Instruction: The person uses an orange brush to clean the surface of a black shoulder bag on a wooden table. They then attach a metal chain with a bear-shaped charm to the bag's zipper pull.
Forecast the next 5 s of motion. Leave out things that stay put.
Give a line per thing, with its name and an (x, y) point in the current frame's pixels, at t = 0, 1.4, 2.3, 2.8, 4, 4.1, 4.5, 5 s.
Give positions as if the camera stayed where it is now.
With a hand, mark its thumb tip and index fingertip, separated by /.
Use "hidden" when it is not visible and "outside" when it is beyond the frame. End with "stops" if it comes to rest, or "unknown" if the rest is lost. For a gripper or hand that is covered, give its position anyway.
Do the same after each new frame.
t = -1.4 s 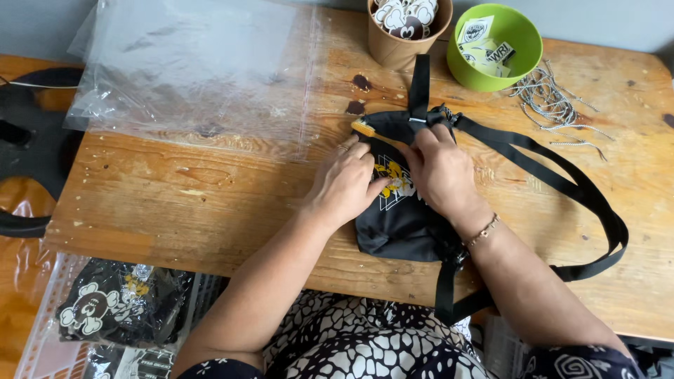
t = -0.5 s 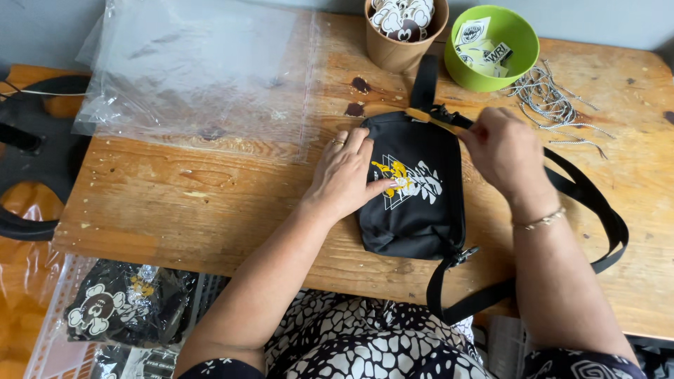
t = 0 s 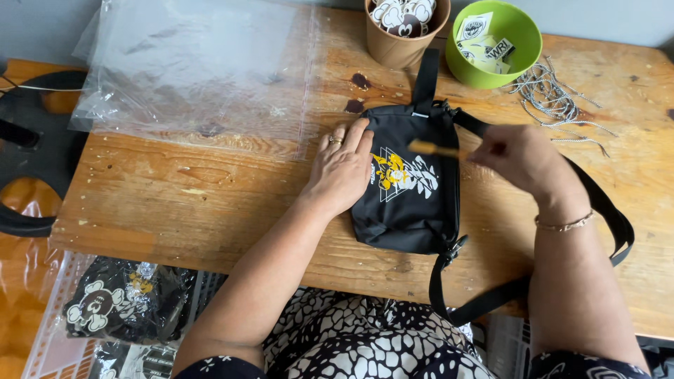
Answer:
black shoulder bag: (406, 180) (403, 180) (397, 184) (398, 183) (387, 173) stops
orange toothbrush: (453, 153) (400, 206) (384, 203) (391, 201) (456, 158) (470, 130) (456, 128) (429, 116)
left hand: (370, 156)/(370, 132) (378, 161)/(372, 136) (376, 129)/(373, 152) (380, 135)/(372, 149) (429, 210)/(401, 142) (428, 220)/(402, 141) (427, 227)/(394, 137) (432, 219)/(388, 131)
right hand: (472, 159)/(489, 163) (418, 205)/(427, 196) (401, 202)/(412, 196) (413, 198)/(419, 188) (481, 159)/(484, 162) (492, 137)/(510, 141) (475, 134)/(491, 136) (447, 125)/(462, 122)

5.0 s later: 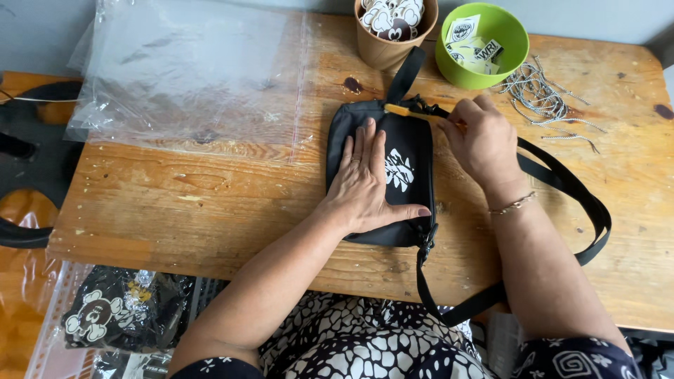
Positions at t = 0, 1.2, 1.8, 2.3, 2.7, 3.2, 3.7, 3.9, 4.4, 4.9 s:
orange toothbrush: (421, 117) (456, 135) (432, 131) (436, 142) (440, 134) (419, 144) (449, 126) (433, 124) (422, 207) (478, 136)
left hand: (427, 219)/(381, 133) (415, 183)/(381, 137) (415, 186)/(379, 137) (413, 183)/(379, 137) (416, 186)/(380, 140) (417, 187)/(380, 140) (416, 188)/(379, 138) (416, 187)/(379, 138) (411, 177)/(379, 138) (403, 168)/(389, 145)
right hand: (440, 126)/(453, 123) (477, 146)/(496, 148) (451, 140)/(462, 140) (455, 149)/(468, 151) (460, 142)/(465, 136) (437, 152)/(447, 147) (472, 132)/(490, 137) (448, 133)/(466, 131) (442, 208)/(459, 206) (495, 151)/(514, 150)

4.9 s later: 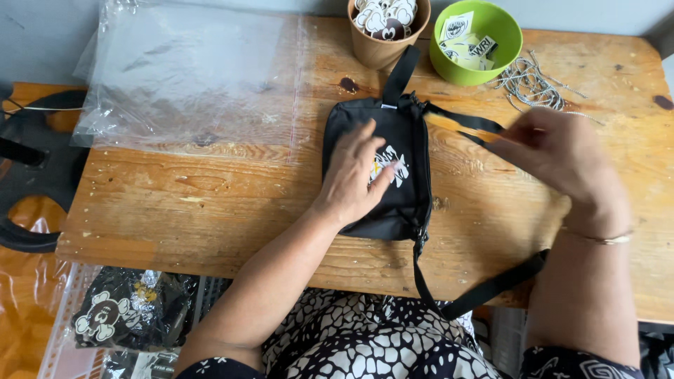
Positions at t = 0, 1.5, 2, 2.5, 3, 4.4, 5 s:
black shoulder bag: (377, 169) (410, 174) (422, 160) (422, 161) (390, 123) (400, 141) (392, 142)
orange toothbrush: (472, 132) (459, 108) (431, 194) (516, 93) (478, 117) (437, 173) (427, 149)
left hand: (397, 165)/(384, 142) (384, 154)/(381, 147) (362, 134)/(362, 112) (373, 179)/(389, 181) (364, 154)/(360, 150) (400, 178)/(371, 144) (419, 203)/(369, 150)
right hand: (489, 147)/(507, 145) (443, 139)/(468, 115) (439, 211)/(445, 213) (504, 120)/(502, 133) (466, 142)/(501, 155) (462, 177)/(455, 175) (448, 159)/(449, 152)

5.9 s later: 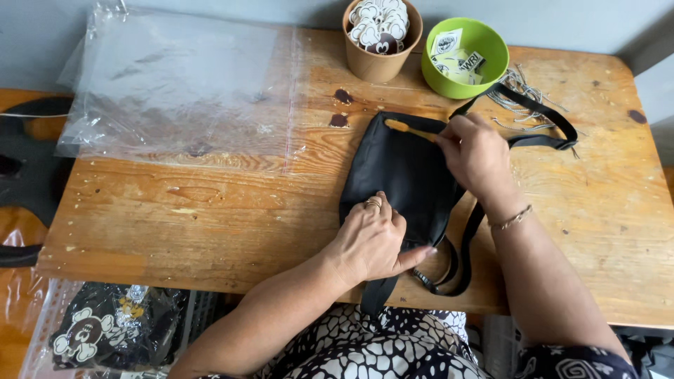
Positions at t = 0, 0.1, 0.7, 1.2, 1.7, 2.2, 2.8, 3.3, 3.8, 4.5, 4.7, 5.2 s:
black shoulder bag: (401, 181) (398, 180) (401, 194) (403, 200) (402, 201) (407, 207) (385, 194) (371, 185) stops
orange toothbrush: (421, 134) (395, 164) (395, 156) (416, 168) (417, 150) (464, 141) (426, 147) (433, 150) (435, 148) (427, 176) (421, 208) (431, 200)
left hand: (429, 254)/(393, 211) (426, 249)/(392, 214) (396, 216)/(381, 212) (402, 218)/(398, 185) (409, 226)/(395, 178) (407, 235)/(398, 189) (394, 208)/(369, 170) (381, 199)/(357, 167) (378, 186)/(352, 167) (370, 188)/(352, 166) stops
right hand: (438, 142)/(444, 140) (412, 165)/(417, 163) (412, 161)/(419, 155) (441, 169)/(445, 170) (436, 154)/(442, 146) (478, 156)/(468, 137) (463, 153)/(456, 139) (448, 168)/(453, 151) (453, 151)/(464, 156) (448, 175)/(450, 173) (439, 200)/(432, 195) (450, 192)/(448, 192)

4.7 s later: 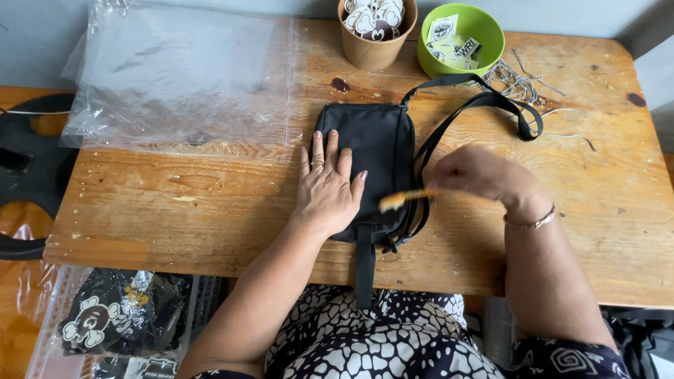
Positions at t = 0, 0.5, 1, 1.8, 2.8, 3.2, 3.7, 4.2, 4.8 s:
black shoulder bag: (363, 173) (362, 172) (364, 172) (362, 173) (364, 171) (363, 172) (363, 172) (367, 167) (417, 180)
orange toothbrush: (417, 194) (427, 186) (419, 189) (446, 115) (427, 178) (428, 126) (473, 152) (514, 176) (516, 206)
left hand: (365, 174)/(348, 153) (364, 174)/(347, 151) (366, 175)/(348, 150) (365, 177)/(347, 151) (365, 176)/(347, 149) (365, 175)/(347, 150) (366, 177)/(343, 148) (347, 161)/(311, 134) (370, 166)/(369, 145)
right hand: (434, 185)/(427, 181) (445, 177)/(444, 178) (437, 181)/(433, 181) (463, 124)/(472, 127) (446, 173)/(447, 171) (446, 132)/(455, 135) (460, 134)/(473, 136) (541, 190)/(536, 185) (493, 141)/(517, 62)

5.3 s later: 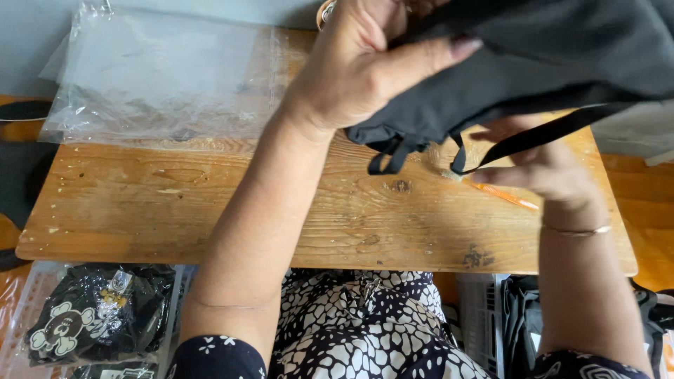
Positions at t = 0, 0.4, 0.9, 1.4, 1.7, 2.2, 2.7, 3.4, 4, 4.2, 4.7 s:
black shoulder bag: (516, 63) (519, 102) (376, 177) (366, 181) (366, 178) (367, 173) (364, 173) (359, 168) stops
left hand: (472, 44)/(482, 5) (443, 69)/(407, 73) (322, 183)/(340, 188) (419, 164)/(391, 152) (405, 163)/(388, 168) (384, 140)/(365, 151) (382, 136)/(380, 150) (385, 129)/(376, 108) (383, 129)/(366, 104) (386, 130)/(367, 106) (384, 129)/(371, 108)
right hand: (482, 183)/(484, 133) (443, 130)/(447, 122) (439, 140)/(440, 120) (435, 147)/(436, 125) (487, 130)/(479, 130) (506, 136)/(496, 105) (396, 139)/(397, 133) (378, 134)/(372, 131) (455, 122)/(485, 107) (453, 131)/(455, 119) (412, 177)/(397, 170)

